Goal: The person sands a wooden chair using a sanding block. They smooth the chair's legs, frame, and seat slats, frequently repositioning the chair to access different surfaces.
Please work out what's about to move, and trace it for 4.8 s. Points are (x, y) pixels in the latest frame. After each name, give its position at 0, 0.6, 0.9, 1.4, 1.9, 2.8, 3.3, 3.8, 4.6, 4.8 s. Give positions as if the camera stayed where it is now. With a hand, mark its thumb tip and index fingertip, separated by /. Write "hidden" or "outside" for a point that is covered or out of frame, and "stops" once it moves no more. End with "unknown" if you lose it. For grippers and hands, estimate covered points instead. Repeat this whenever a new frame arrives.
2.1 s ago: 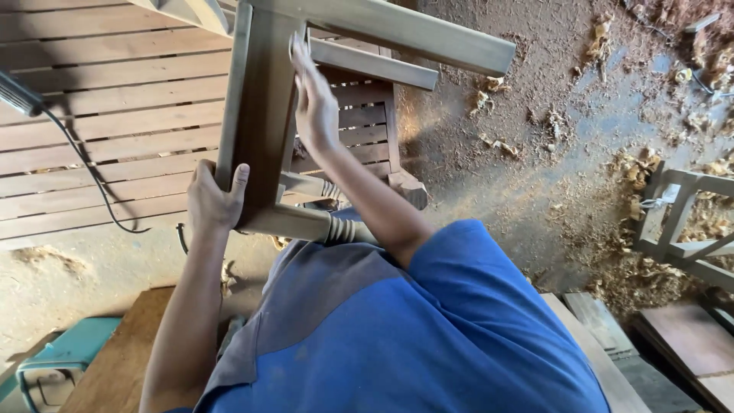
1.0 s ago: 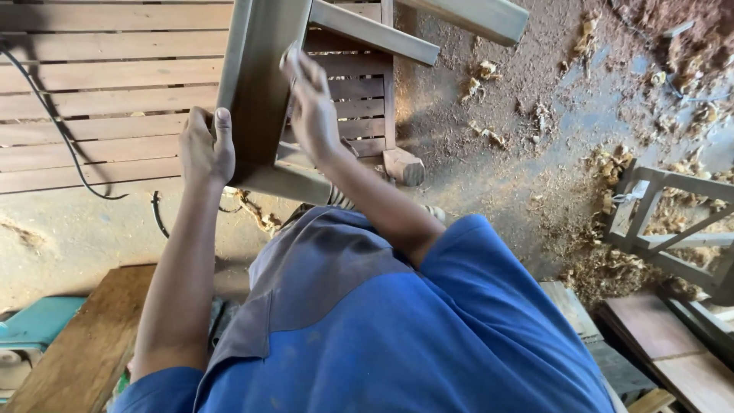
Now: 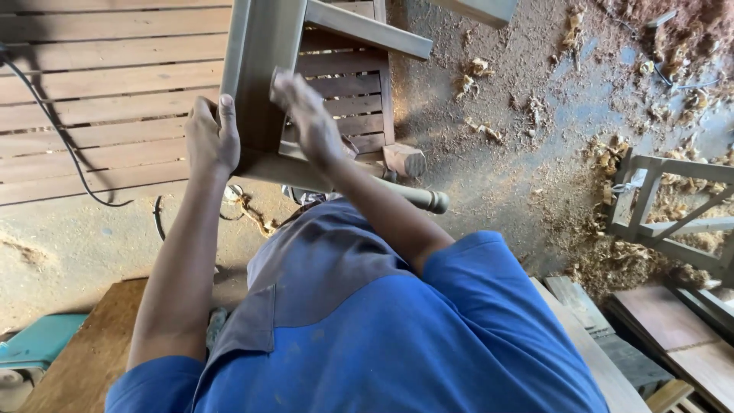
wooden chair: (268, 52) (268, 34) (275, 34) (272, 61) (271, 99) (275, 59) (275, 59) (259, 70) (265, 68) (264, 68)
reddish sanding block: (279, 85) outside (289, 72) (285, 134) (242, 154) (281, 169) (245, 173) (271, 179) (240, 174) (227, 179)
left hand: (226, 97)/(221, 115) (233, 97)/(221, 118) (233, 97)/(221, 124) (206, 100)/(220, 117) (295, 159)/(273, 134) (315, 229)/(321, 224) (305, 180)/(261, 177) (287, 175)/(260, 180) (229, 176)/(240, 167) (218, 183)/(237, 175)
right hand: (292, 112)/(276, 90) (313, 12)/outside (318, 73)/(289, 60) (306, 134)/(277, 125) (371, 183)/(339, 183) (272, 183)/(277, 160) (249, 164)/(233, 143) (294, 176)/(279, 150) (296, 194)/(282, 171) (297, 194)/(282, 170)

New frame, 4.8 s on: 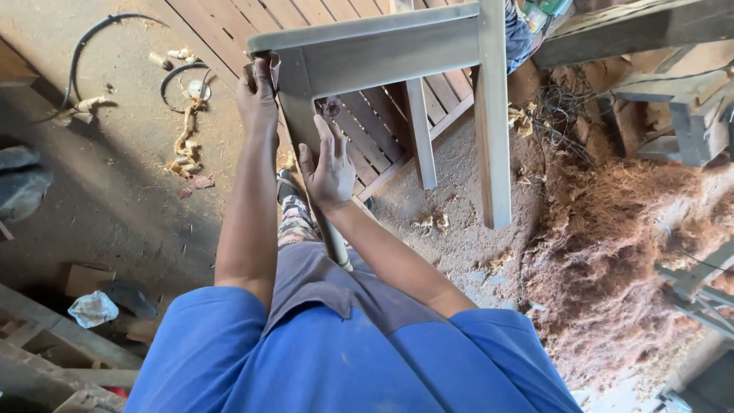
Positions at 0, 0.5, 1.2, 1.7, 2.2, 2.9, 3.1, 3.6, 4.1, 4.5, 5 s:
wooden chair: (388, 55) (384, 53) (390, 52) (386, 46) (390, 55) (382, 50) (406, 53) (396, 64) (390, 58) stops
reddish sanding block: (264, 71) (236, 111) (457, 141) (406, 88) (300, 93) (455, 52) (375, 79) (387, 85) (393, 76) (426, 70) (411, 76)
left hand: (260, 63)/(270, 80) (225, 107)/(230, 114) (307, 55)/(262, 57) (346, 186)/(327, 199) (340, 194)/(313, 201) (339, 198)/(320, 203) (342, 179)/(324, 205) (348, 178)/(331, 202) stops
right hand: (302, 146)/(317, 118) (296, 142)/(310, 112) (448, 140)/(439, 125) (392, 107)/(400, 73) (284, 86)/(294, 69) (435, 53)/(449, 46) (372, 84)/(380, 74) (383, 91)/(397, 75) (389, 81)/(398, 65) (415, 79)/(426, 59) (402, 82)/(409, 62)

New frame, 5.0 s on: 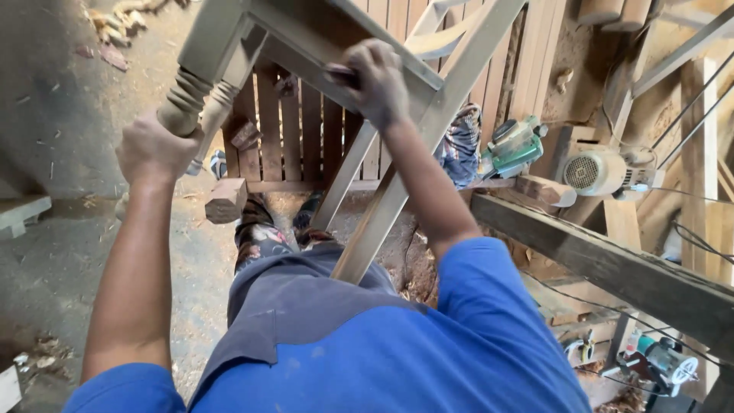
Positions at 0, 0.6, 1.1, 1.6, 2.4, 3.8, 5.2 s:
wooden chair: (342, 55) (345, 45) (340, 40) (340, 42) (340, 38) (344, 36) (337, 35)
reddish sanding block: (343, 76) (326, 65) (308, 43) (263, 13) (318, 40) (367, 79) (342, 68)
left hand: (213, 107)/(179, 129) (215, 111)/(186, 132) (213, 110)/(185, 131) (211, 107)/(189, 134) (217, 110)/(197, 131) (212, 117)/(186, 121) (217, 109)/(188, 137)
right hand: (332, 75)/(349, 60) (321, 69)/(339, 56) (292, 42)/outside (253, 24)/outside (292, 37)/outside (349, 81)/(357, 34) (309, 63)/(312, 10)

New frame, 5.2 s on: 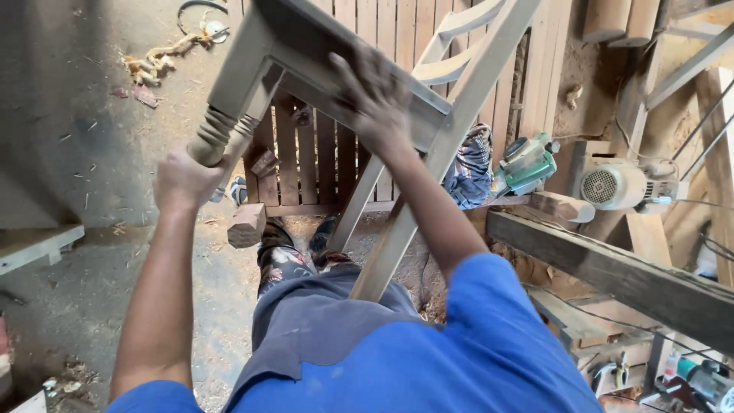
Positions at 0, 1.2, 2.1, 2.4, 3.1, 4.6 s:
wooden chair: (350, 75) (357, 90) (355, 81) (366, 90) (352, 81) (361, 90)
reddish sanding block: (356, 103) (335, 83) (382, 118) (328, 88) (394, 127) (394, 135)
left hand: (242, 145)/(214, 171) (238, 148)/(211, 165) (237, 156)/(220, 158) (232, 159)/(215, 152) (234, 156)/(216, 160) (227, 160)/(211, 156)
right hand: (325, 100)/(327, 54) (307, 84)/(319, 40) (361, 116)/(375, 73) (308, 79)/(322, 29) (369, 129)/(386, 84) (383, 133)/(403, 94)

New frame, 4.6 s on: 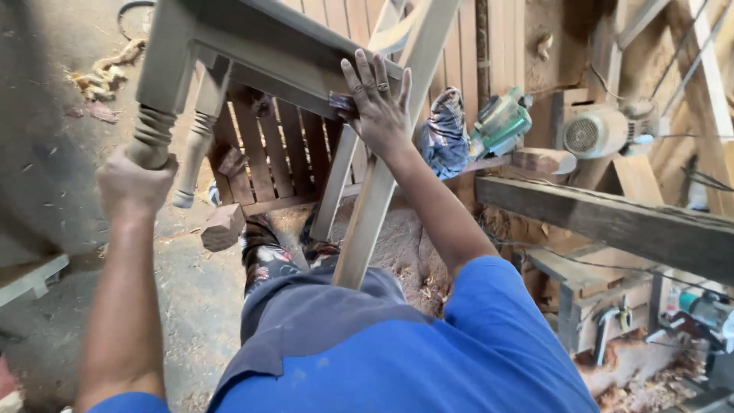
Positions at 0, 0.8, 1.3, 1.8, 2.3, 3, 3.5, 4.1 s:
wooden chair: (304, 60) (300, 52) (301, 50) (307, 50) (307, 47) (296, 48) (298, 44) (303, 51)
reddish sanding block: (346, 103) (271, 62) (296, 71) (238, 56) (259, 59) (331, 83) (335, 86) (352, 96)
left hand: (171, 155)/(155, 154) (188, 139)/(162, 164) (186, 134)/(161, 162) (185, 137)/(162, 163) (180, 150)/(158, 155) (189, 139)/(165, 160) (182, 150)/(165, 161) (178, 152)/(163, 153)
right hand: (336, 103)/(345, 56) (254, 68)/(266, 14) (279, 73)/(269, 31) (224, 56)/(218, 3) (240, 58)/(235, 4) (308, 79)/(310, 34) (308, 84)/(317, 37) (328, 104)/(325, 58)

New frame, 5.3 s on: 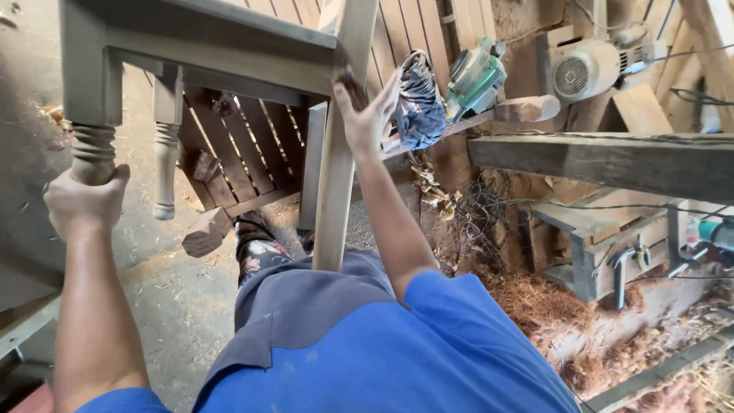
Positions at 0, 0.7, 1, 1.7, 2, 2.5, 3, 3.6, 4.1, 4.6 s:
wooden chair: (235, 44) (236, 46) (229, 47) (240, 64) (252, 80) (265, 113) (299, 85) (283, 64) (249, 37) (256, 37)
reddish sanding block: (350, 89) (346, 92) (348, 119) (336, 196) (347, 102) (325, 236) (339, 117) (330, 101) (240, 62) (224, 55)
left hand: (123, 167)/(106, 177) (124, 168)/(108, 177) (123, 168)/(105, 176) (129, 169)/(109, 177) (122, 169)/(102, 178) (340, 256)/(307, 227) (369, 105)/(322, 110) (349, 91)/(323, 97) (215, 36)/(217, 66) (217, 17)/(209, 56)
right hand: (335, 88)/(401, 71) (333, 88)/(410, 78) (333, 114)/(401, 99) (319, 201)/(378, 155) (327, 116)/(397, 95) (324, 237)/(354, 206) (416, 96)/(418, 83) outside outside outside

